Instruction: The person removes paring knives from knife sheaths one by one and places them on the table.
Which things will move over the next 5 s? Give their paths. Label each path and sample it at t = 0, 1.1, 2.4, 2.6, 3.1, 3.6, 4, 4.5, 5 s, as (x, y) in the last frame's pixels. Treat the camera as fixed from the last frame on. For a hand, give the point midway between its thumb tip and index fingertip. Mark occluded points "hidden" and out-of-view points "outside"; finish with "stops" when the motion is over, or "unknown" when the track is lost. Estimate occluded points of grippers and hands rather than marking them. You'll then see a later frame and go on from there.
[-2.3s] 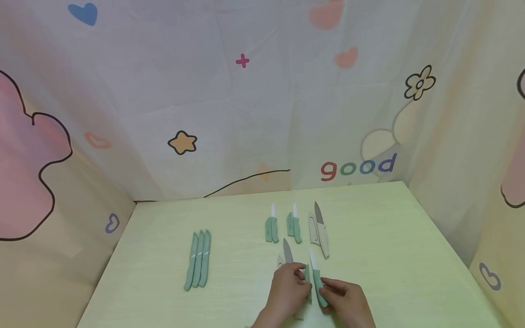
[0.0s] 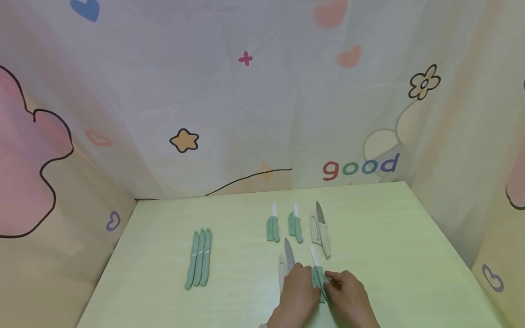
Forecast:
green paring knife with white blade: (206, 260) (206, 260) (206, 260) (206, 260) (206, 260) (213, 264) (216, 264) (219, 265) (227, 268)
green knife sheath: (208, 240) (208, 240) (208, 240) (208, 240) (208, 240) (213, 244) (217, 244) (218, 243) (225, 245)
left hand: (313, 276) (271, 270) (215, 266) (215, 264) (217, 264) (217, 265) (218, 262) (222, 263) (232, 267)
right hand: (324, 271) (274, 272) (224, 264) (221, 263) (219, 264) (225, 266) (227, 266) (231, 265) (232, 264)

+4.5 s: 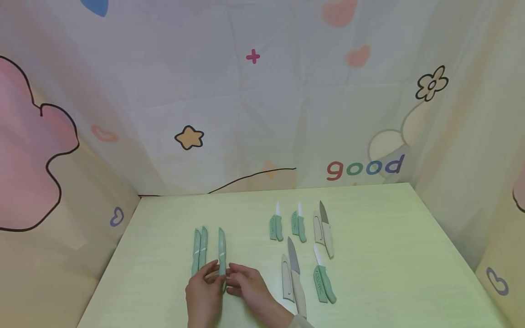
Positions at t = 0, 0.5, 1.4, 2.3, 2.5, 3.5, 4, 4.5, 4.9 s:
green paring knife with white blade: (222, 262) (231, 266) (242, 265) (275, 262) (281, 263) (294, 268) stops
green knife sheath: (221, 241) (229, 243) (241, 241) (273, 238) (280, 238) (292, 243) stops
left hand: (225, 261) (235, 265) (247, 262) (277, 262) (283, 262) (295, 267) (294, 268) (295, 269) (292, 259)
right hand: (234, 263) (235, 262) (246, 262) (276, 260) (283, 260) (295, 264) stops

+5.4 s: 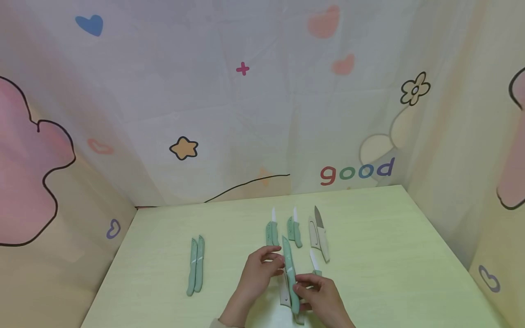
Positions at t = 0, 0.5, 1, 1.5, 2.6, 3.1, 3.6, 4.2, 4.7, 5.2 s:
green paring knife with white blade: (291, 277) (291, 278) (291, 280) (290, 280) (291, 284) (291, 285) (290, 286) (289, 294) (293, 289) (297, 280)
green knife sheath: (287, 252) (287, 255) (287, 255) (286, 256) (285, 256) (285, 254) (282, 252) (275, 245) (278, 257) (285, 274)
left hand: (284, 246) (286, 239) (286, 240) (286, 240) (284, 239) (285, 238) (283, 236) (274, 232) (278, 240) (285, 254)
right hand: (293, 274) (293, 276) (291, 278) (290, 279) (293, 284) (293, 285) (292, 287) (292, 294) (295, 288) (298, 278)

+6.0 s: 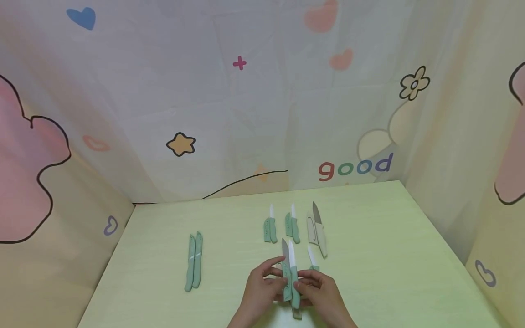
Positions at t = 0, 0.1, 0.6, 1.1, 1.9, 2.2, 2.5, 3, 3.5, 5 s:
green paring knife with white blade: (294, 273) (293, 273) (288, 274) (275, 278) (261, 287) (261, 287) (260, 286) (260, 285) (261, 285) (259, 281)
green knife sheath: (286, 281) (286, 281) (281, 283) (270, 288) (255, 295) stops
left hand: (286, 262) (286, 263) (280, 265) (271, 270) (257, 277) (257, 278) (258, 279) (258, 280) (257, 279) (208, 268)
right hand: (294, 269) (294, 269) (289, 271) (278, 278) (266, 283) (265, 283) (263, 285) (265, 284) (266, 283) (215, 270)

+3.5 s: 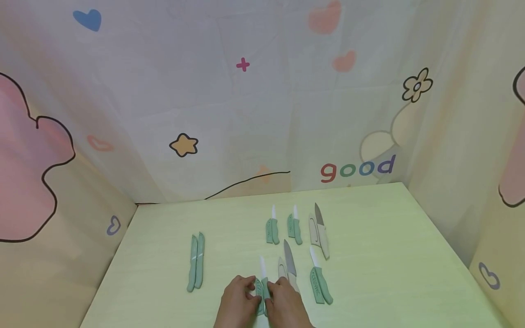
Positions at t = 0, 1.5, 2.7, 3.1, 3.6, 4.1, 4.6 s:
green paring knife with white blade: (199, 263) (199, 263) (205, 265) (207, 264) (214, 262) (229, 262) (246, 263)
green knife sheath: (201, 243) (201, 243) (203, 246) (207, 245) (211, 241) (225, 239) (243, 239)
left hand: (259, 280) (210, 268) (205, 261) (208, 261) (216, 259) (233, 262) (250, 263)
right hand: (268, 284) (217, 270) (216, 270) (219, 269) (224, 262) (233, 261) (248, 262)

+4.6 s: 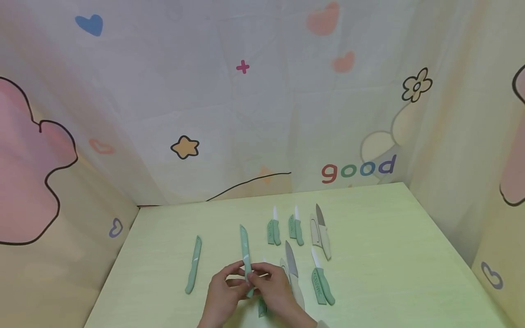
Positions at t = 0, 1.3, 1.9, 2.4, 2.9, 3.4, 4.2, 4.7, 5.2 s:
green paring knife with white blade: (248, 264) (286, 266) (288, 268) (289, 268) (288, 271) (288, 274) (287, 274) (287, 276) (285, 282)
green knife sheath: (244, 241) (284, 242) (285, 244) (285, 244) (285, 247) (284, 250) (284, 250) (283, 250) (279, 246)
left hand: (252, 264) (288, 268) (290, 268) (288, 264) (281, 244) (282, 241) (282, 241) (281, 240) (278, 238)
right hand: (250, 263) (286, 265) (288, 266) (289, 267) (289, 269) (289, 272) (289, 273) (288, 276) (287, 282)

